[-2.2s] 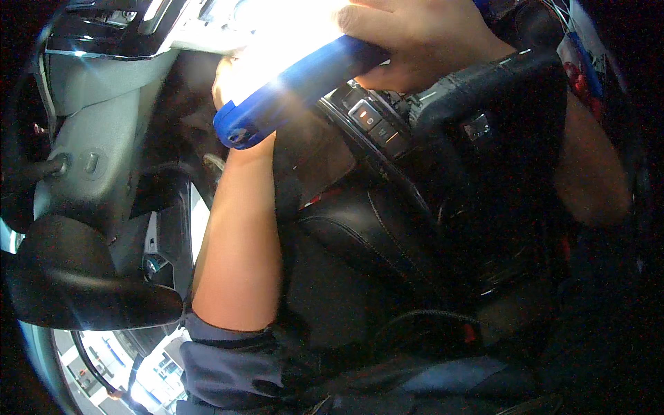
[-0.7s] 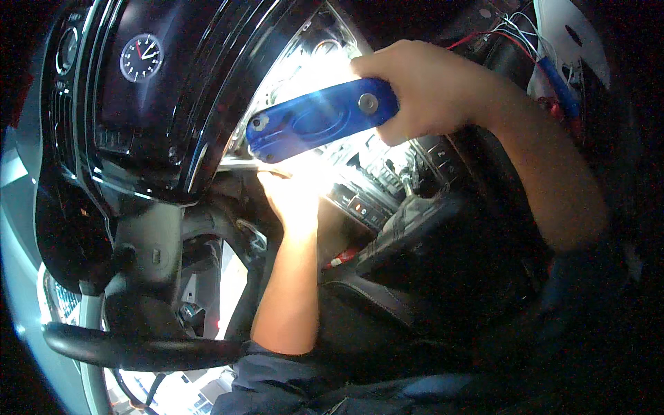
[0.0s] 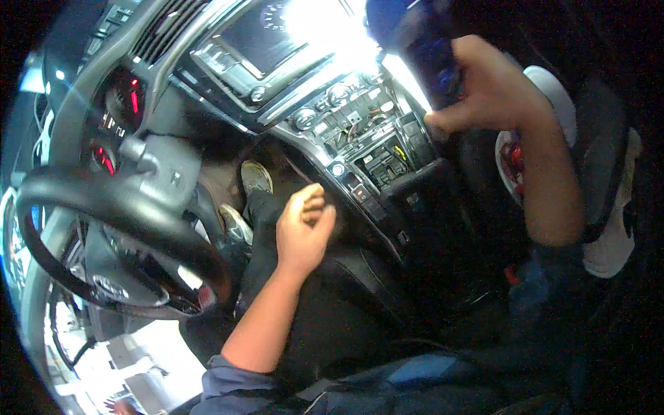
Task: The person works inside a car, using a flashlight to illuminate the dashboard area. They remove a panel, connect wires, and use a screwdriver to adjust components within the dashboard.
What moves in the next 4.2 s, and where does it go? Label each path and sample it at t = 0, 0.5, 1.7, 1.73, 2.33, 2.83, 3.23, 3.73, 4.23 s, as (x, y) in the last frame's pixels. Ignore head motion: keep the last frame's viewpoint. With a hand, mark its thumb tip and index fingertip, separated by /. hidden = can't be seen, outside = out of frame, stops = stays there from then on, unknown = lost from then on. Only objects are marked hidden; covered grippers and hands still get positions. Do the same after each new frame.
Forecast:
blue LED work light: (427, 57) (293, 247) (64, 65) (65, 61) (81, 66) (84, 66) (87, 67) (74, 73) (66, 83)
glossy black screen trim frame: (275, 36) (275, 36) (300, 47) (300, 47) (299, 52) (306, 58) (296, 56) (302, 56) (302, 58)
left hand: (331, 212)/(316, 188) (345, 313)/(313, 261) (38, 170)/(20, 135) (41, 169)/(24, 130) (47, 179)/(35, 131) (47, 183)/(36, 130) (49, 186)/(39, 130) (53, 183)/(39, 135) (48, 183)/(37, 143)
right hand: (433, 118)/(412, 78) (292, 333)/(295, 294) outside outside outside outside outside outside outside

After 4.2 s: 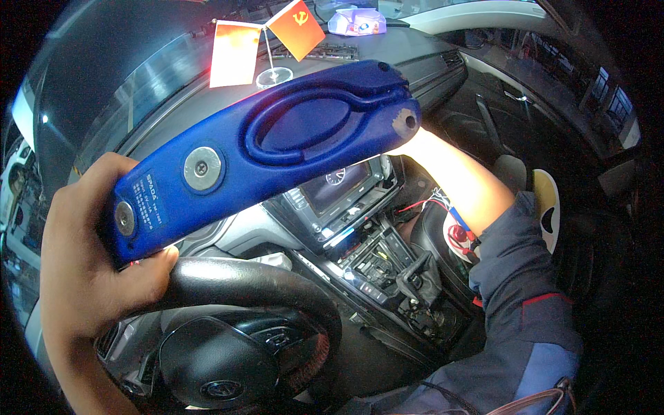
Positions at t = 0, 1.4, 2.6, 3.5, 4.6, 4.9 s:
blue LED work light: (254, 154) (250, 153) (245, 152) (232, 146) (243, 143) (240, 145)
left hand: (163, 253)/(135, 190) (171, 249)/(142, 190) (173, 248)/(144, 195) (173, 251)/(141, 194) (182, 251)/(151, 192) (183, 253)/(150, 195)
right hand: (370, 133)/(370, 126) (339, 140)/(328, 132) (341, 146)/(333, 139) (253, 210)/(283, 196) (265, 215)/(288, 195) (266, 215)/(290, 197)

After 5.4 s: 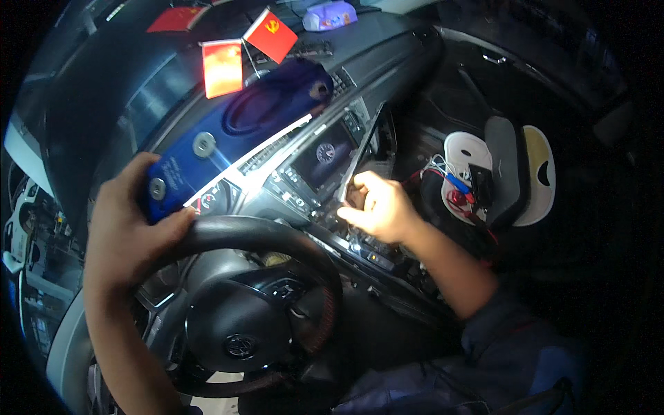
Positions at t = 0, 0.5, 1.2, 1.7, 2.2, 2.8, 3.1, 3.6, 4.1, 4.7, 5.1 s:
blue LED work light: (228, 135) (291, 220) (310, 251) (355, 286) (359, 294) (372, 224) (361, 228) (375, 226) (367, 228) (352, 236) (352, 242)
glossy black screen trim frame: (369, 164) (400, 176) (406, 175) hidden hidden (417, 192) (410, 197) (409, 196) (406, 198) (410, 202) (407, 207)
left hand: (193, 208)/(167, 178) (189, 245)/(190, 180) (305, 361)/(257, 315) (331, 359)/(265, 324) (368, 354)/(325, 326) (363, 264)/(369, 256) (346, 282)/(343, 283) (365, 298)/(356, 295) (374, 302)/(366, 300) (369, 297)/(365, 297) (362, 275)/(360, 276)
right hand: (341, 211)/(350, 192) (396, 241)/(398, 217) (386, 258)/(388, 237) (387, 257)/(391, 233) (385, 258)/(388, 230) (386, 255)/(389, 221) (389, 255)/(393, 223) (397, 258)/(400, 225) (391, 255)/(398, 224) (383, 256)/(389, 231) (370, 261)/(377, 239)

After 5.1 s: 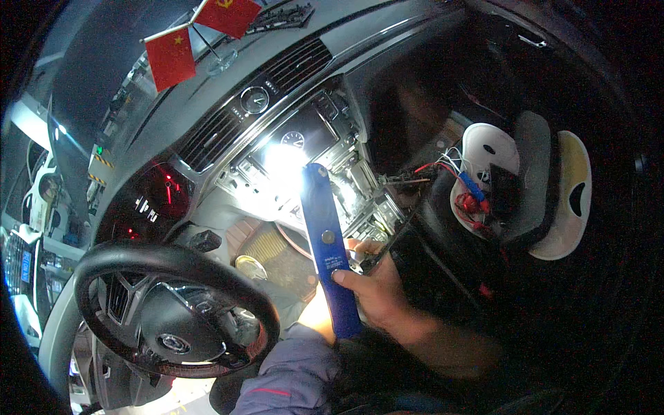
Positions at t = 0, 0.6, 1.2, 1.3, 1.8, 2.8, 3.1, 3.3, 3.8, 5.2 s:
blue LED work light: (328, 244) (318, 240) (218, 331) (217, 327) (231, 318) (398, 342) (397, 323) stops
glossy black screen trim frame: (394, 216) (395, 209) (393, 218) (393, 221) (393, 200) (373, 209) (349, 235) (356, 212) (370, 197) (364, 192)
left hand: (354, 269)/(353, 269) (334, 284)/(338, 283) (299, 394)/(280, 366) (289, 390)/(272, 363) (296, 376)/(286, 363) (372, 325)/(355, 316) (311, 203)/(315, 196) (311, 198)/(308, 192) (315, 184)/(308, 188) (323, 174)/(326, 183)
right hand: (334, 277)/(353, 248) (328, 267)/(348, 240) (359, 249)/(360, 244) (357, 250)/(363, 246) (363, 244)/(373, 238) (392, 172)/(404, 164) (384, 192)/(386, 194) (386, 193)/(376, 180) (391, 175)/(381, 174) (347, 191)/(341, 176)

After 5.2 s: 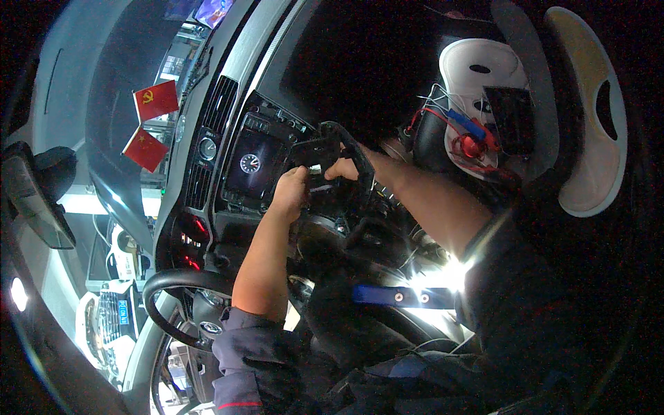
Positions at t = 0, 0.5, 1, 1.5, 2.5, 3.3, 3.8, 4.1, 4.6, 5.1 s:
blue LED work light: (402, 297) (402, 297) (402, 297) (402, 297) (402, 297) (402, 297) (402, 297) (402, 297) (422, 298) (272, 295)
glossy black screen trim frame: (344, 171) (356, 170) (352, 150) (330, 101) (190, 52) (194, 56) stops
left hand: (305, 167)/(312, 173) (302, 172)/(310, 180) (330, 209)/(322, 210) (301, 158)/(297, 172) (166, 81)/(176, 68) (189, 138)/(208, 148) (272, 293)/(289, 274) (273, 296)/(271, 274) (400, 300)/(399, 282) (305, 320)/(272, 313)
right hand: (327, 176)/(320, 164) (336, 173)/(337, 167) (342, 159)/(346, 156) (356, 81)/(378, 81) (341, 33)/(329, 30) (294, 156)/(289, 133) (305, 304)/(280, 299) (250, 254)/(257, 247) (269, 82)/(278, 79) (235, 198)/(238, 195)

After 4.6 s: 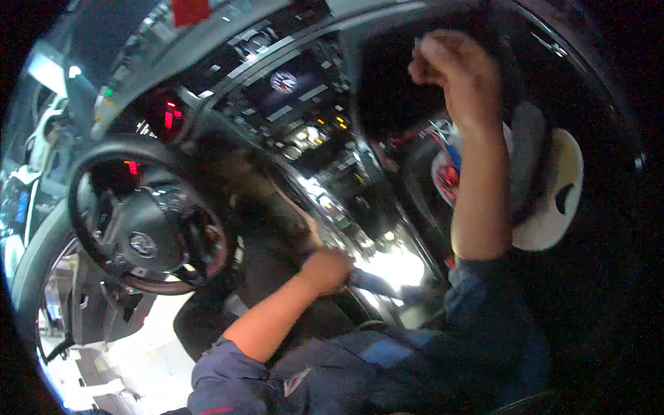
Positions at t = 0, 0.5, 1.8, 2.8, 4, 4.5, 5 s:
blue LED work light: (368, 282) (252, 222) (268, 234) (266, 225) (238, 228) stops
left hand: (343, 279)/(347, 262) (265, 267)/(234, 246) (277, 262)/(240, 245) (276, 261)/(240, 243) (268, 265)/(235, 233) stops
right hand: (425, 43)/(417, 44) (250, 103)/(252, 104) (228, 94)/(234, 80) (230, 85)/(237, 71) (333, 38)/(379, 35) stops

